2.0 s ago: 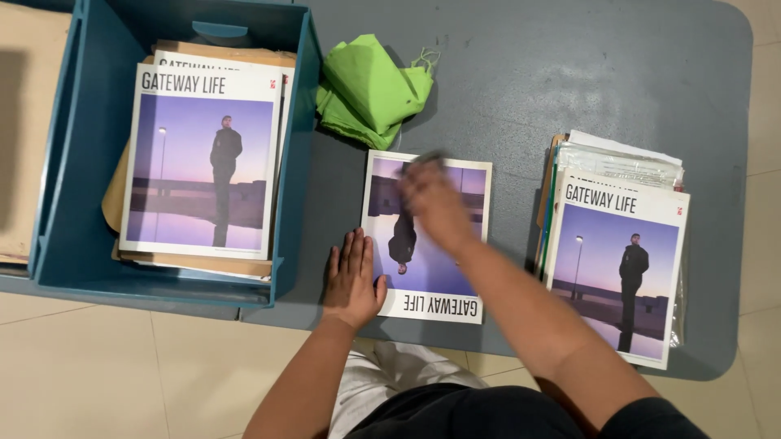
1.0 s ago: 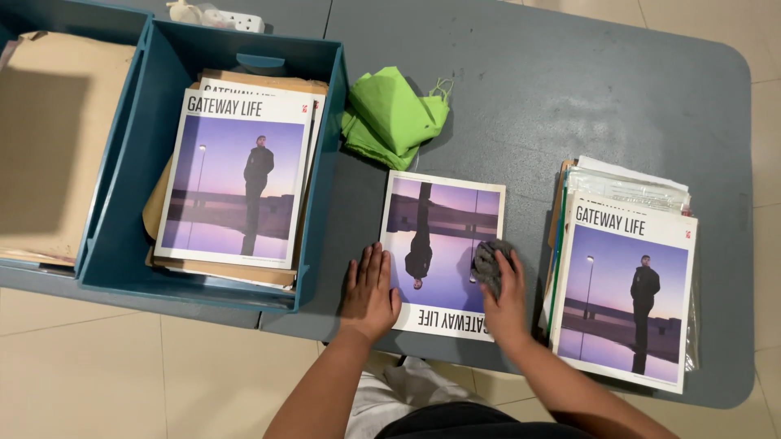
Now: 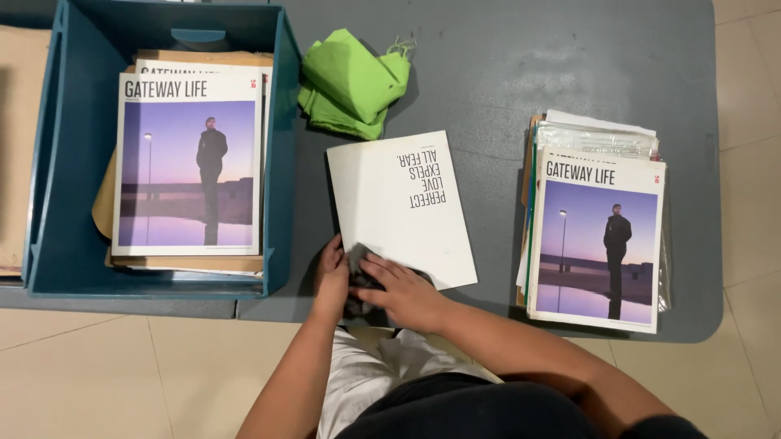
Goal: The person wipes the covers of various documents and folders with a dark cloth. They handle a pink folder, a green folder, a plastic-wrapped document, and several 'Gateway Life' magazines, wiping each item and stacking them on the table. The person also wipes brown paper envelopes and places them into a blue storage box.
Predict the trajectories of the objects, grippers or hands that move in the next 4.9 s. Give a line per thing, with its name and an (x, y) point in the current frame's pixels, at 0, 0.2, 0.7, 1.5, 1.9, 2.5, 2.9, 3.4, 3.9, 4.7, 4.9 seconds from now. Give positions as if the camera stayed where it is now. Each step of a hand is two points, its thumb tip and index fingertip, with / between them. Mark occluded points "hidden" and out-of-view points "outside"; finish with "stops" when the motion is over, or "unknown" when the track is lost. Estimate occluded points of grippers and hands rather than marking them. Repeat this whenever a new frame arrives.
dark grey cloth: (364, 283) (420, 189) (497, 202) (497, 202) (497, 202) (497, 202) (497, 202) (497, 202) (496, 200) (252, 199) (281, 193)
Gateway Life magazine: (402, 217) (398, 217) (405, 212) (473, 229) (481, 213) (579, 255) (599, 281) (601, 248) stops
Gateway Life magazine: (187, 163) (187, 163) (187, 163) (187, 163) (187, 163) (187, 163) (187, 163) (187, 163) (187, 163) (191, 184) (101, 144)
left hand: (347, 253)/(343, 234) (350, 252)/(344, 235) (389, 243)/(381, 219) (393, 204)/(394, 192) (421, 196)/(425, 195) (517, 258)/(501, 230) (536, 266)/(513, 227) (508, 248)/(487, 200) (361, 260)/(357, 218) (155, 195)/(152, 185) (73, 153)/(77, 127)
right hand: (395, 296)/(361, 273) (438, 210)/(414, 196) (429, 299)/(440, 222) (532, 270)/(621, 250) (522, 267)/(532, 247) (619, 281)/(649, 259) (613, 267)/(652, 236) (521, 253)/(566, 203) (453, 204)/(488, 169) (266, 221)/(257, 185) (307, 200)/(313, 165)

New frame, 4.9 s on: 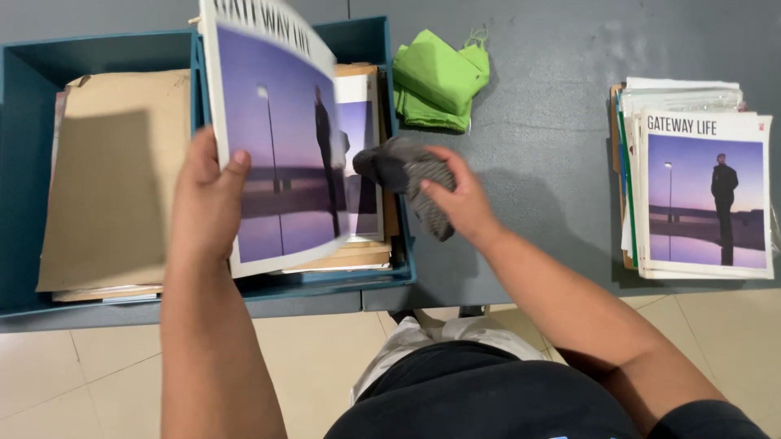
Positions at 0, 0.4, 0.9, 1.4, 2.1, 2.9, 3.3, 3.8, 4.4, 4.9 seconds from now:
dark grey cloth: (409, 178) (690, 155) (577, 179) (551, 154) (546, 238) (646, 282) (475, 228) (449, 190) (776, 241) (748, 237)
Gateway Life magazine: (278, 140) (554, 166) (541, 210) (548, 208) (540, 198) (554, 207) (516, 212) (502, 202) (701, 215) (698, 205)
left hand: (246, 152)/(244, 129) (467, 173)/(454, 146) (493, 247)/(491, 214) (491, 251)/(486, 216) (477, 242)/(482, 209) (482, 238)/(481, 231) (438, 227)/(464, 226) (456, 255)/(454, 241) (565, 230)/(545, 199) (600, 228)/(569, 197)
right hand: (423, 185)/(425, 151) (683, 168)/(717, 140) (539, 207)/(550, 171) (525, 178)/(536, 143) (515, 278)/(519, 236) (629, 265)/(638, 227) (466, 256)/(463, 222) (431, 210)/(422, 185) (762, 230)/(744, 201) (753, 219)/(765, 207)

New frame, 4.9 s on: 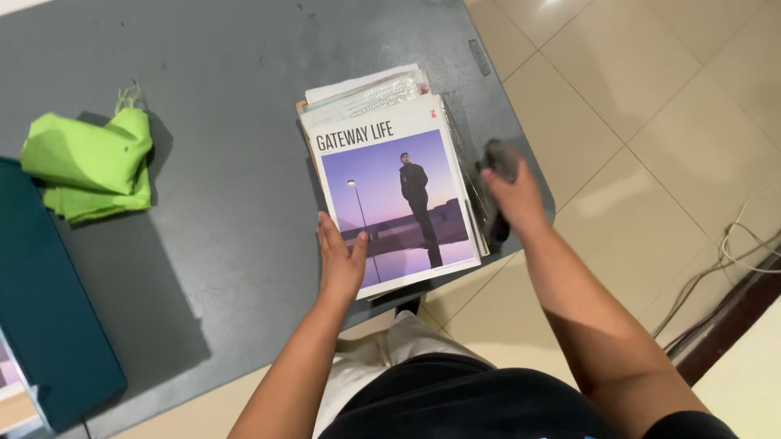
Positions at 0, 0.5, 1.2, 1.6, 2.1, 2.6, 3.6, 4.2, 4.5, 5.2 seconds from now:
dark grey cloth: (499, 183) (426, 178) (37, 423) (60, 407) (105, 396) (162, 410) (174, 428) (176, 414) (169, 352) (127, 327)
Gateway Life magazine: (394, 198) (413, 230) stops
Gateway Life magazine: outside outside outside outside (87, 314) (201, 307) (245, 317) (238, 321) (191, 346) (153, 318)
blue storage box: (43, 305) (43, 305) (43, 305) (43, 305) (122, 287) (221, 281) (193, 340) stops
left hand: (364, 234)/(325, 213) (356, 230)/(302, 204) (73, 359)/(17, 365) (68, 378)/(32, 373) (94, 356)/(75, 352) (155, 305)/(157, 286) (187, 330)/(185, 318) (185, 322)/(184, 313) (134, 339)/(136, 317) (165, 361)/(154, 351)
right hand: (485, 170)/(499, 150) (430, 179)/(436, 137) (111, 404)/(84, 349) (140, 386)/(108, 329) (189, 382)/(160, 335) (214, 380)/(196, 348) (229, 398)/(195, 400) (239, 380)/(200, 387) (256, 286)/(224, 233) (235, 256)/(198, 217)

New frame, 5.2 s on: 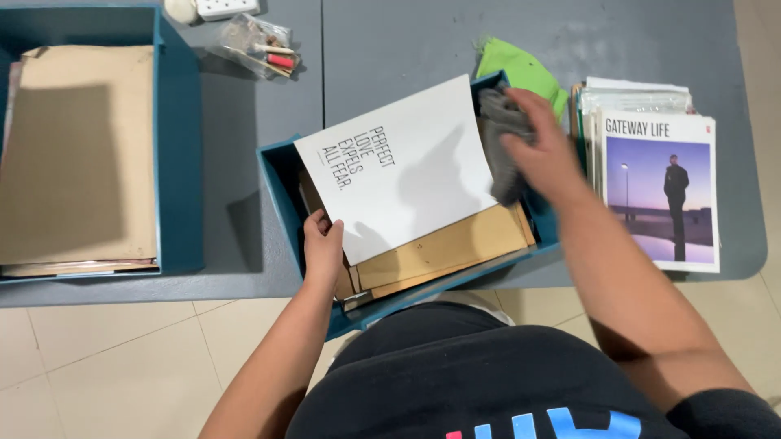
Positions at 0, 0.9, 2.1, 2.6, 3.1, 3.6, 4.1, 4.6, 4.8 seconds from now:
dark grey cloth: (504, 137) (423, 199) hidden (557, 183) (557, 183) (501, 197) (380, 211) (447, 224) (479, 184)
Gateway Life magazine: (400, 168) (421, 193) (480, 110) (654, 185) (618, 175) (668, 191) stops
plain brown envelope: (439, 250) (439, 250) (439, 250) (439, 250) (439, 250) (439, 250) (431, 184) (448, 186) (476, 184)
left hand: (338, 222)/(322, 212) (347, 226)/(343, 205) (356, 179)/(341, 132) (562, 220)/(554, 183) (561, 234)/(546, 198) (493, 195)/(484, 159) (360, 227)/(342, 210) (419, 219)/(414, 210) (410, 191)/(435, 186)
right hand: (505, 145)/(507, 98) (446, 225)/(411, 205) (566, 156)/(527, 147) (724, 213)/(686, 208) (643, 211)/(664, 189) (546, 209)/(556, 162) (400, 272)/(368, 235) (447, 226)/(457, 191) (470, 217)/(478, 169)

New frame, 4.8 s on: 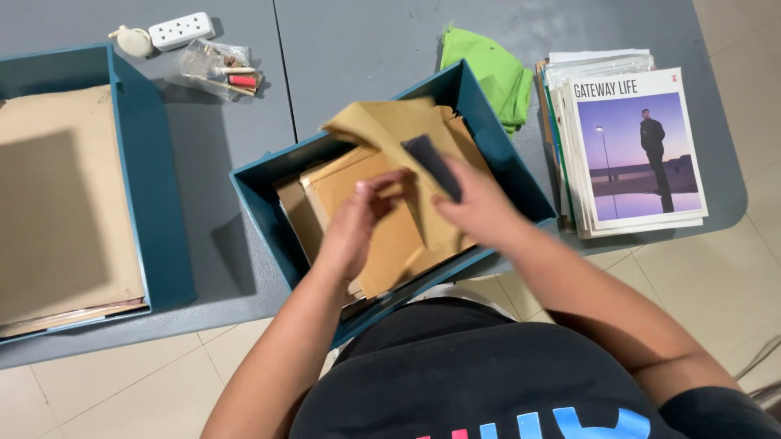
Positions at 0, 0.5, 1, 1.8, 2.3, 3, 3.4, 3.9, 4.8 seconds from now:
dark grey cloth: (433, 166) (517, 125) (432, 157) (474, 153) (510, 150) (510, 150) (510, 150) (464, 162) (505, 156)
plain brown envelope: (415, 165) (371, 192) (368, 191) (539, 112) (695, 169) (620, 153) (674, 153) stops
torn brown envelope with floral plastic contents: (372, 219) (372, 219) (372, 219) (372, 219) (372, 219) (372, 219) (372, 219) (423, 199) (482, 175)
left hand: (371, 184)/(397, 176) (329, 229)/(331, 218) (319, 228)/(318, 212) (392, 128)/(397, 110) (595, 132)/(604, 117) (579, 197)/(580, 158) (568, 199)/(574, 158) (352, 228)/(339, 217) (430, 198)/(450, 179)
right hand: (434, 201)/(435, 152) (503, 122)/(516, 102) (431, 197)/(424, 158) (721, 126)/(621, 89) outside (623, 223)/(631, 190) (602, 200)/(600, 171) (438, 216)/(428, 168) (498, 186)/(503, 134)

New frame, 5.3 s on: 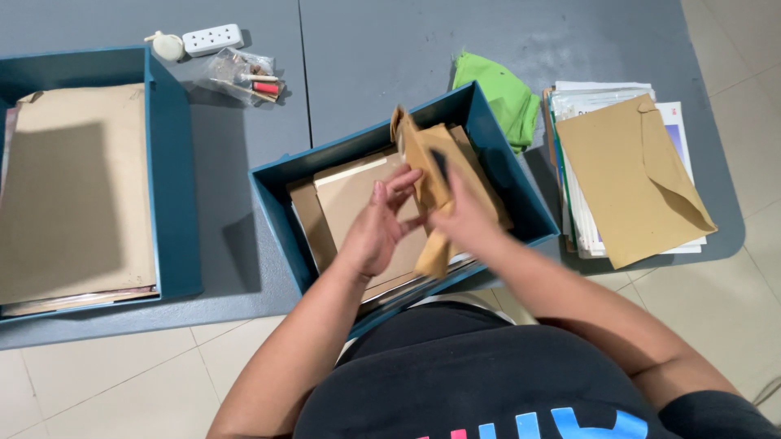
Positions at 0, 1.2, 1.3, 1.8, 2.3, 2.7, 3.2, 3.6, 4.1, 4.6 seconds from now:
dark grey cloth: (441, 168) (432, 168) (441, 176) (451, 180) (451, 180) (451, 180) (451, 180) (451, 180) (353, 221) (400, 220)
torn brown envelope with floral plastic contents: (433, 195) (380, 223) (380, 216) (329, 135) (516, 153) (599, 180) (584, 181) (633, 183) stops
left hand: (379, 180)/(416, 174) (326, 222)/(321, 208) (321, 215)/(314, 196) (190, 168)/(157, 132) (469, 194)/(458, 153) (540, 213)/(534, 191) (533, 201)/(506, 169) (520, 196)/(511, 151) (313, 237)/(306, 225) (340, 247)/(327, 240)
right hand: (426, 210)/(447, 148) (444, 212)/(434, 196) (448, 212)/(440, 196) (426, 147)/(423, 136) (585, 174)/(573, 167) (655, 204)/(661, 190) (629, 210)/(644, 188) (551, 198)/(564, 152) (380, 272)/(353, 244) (395, 269)/(387, 232)

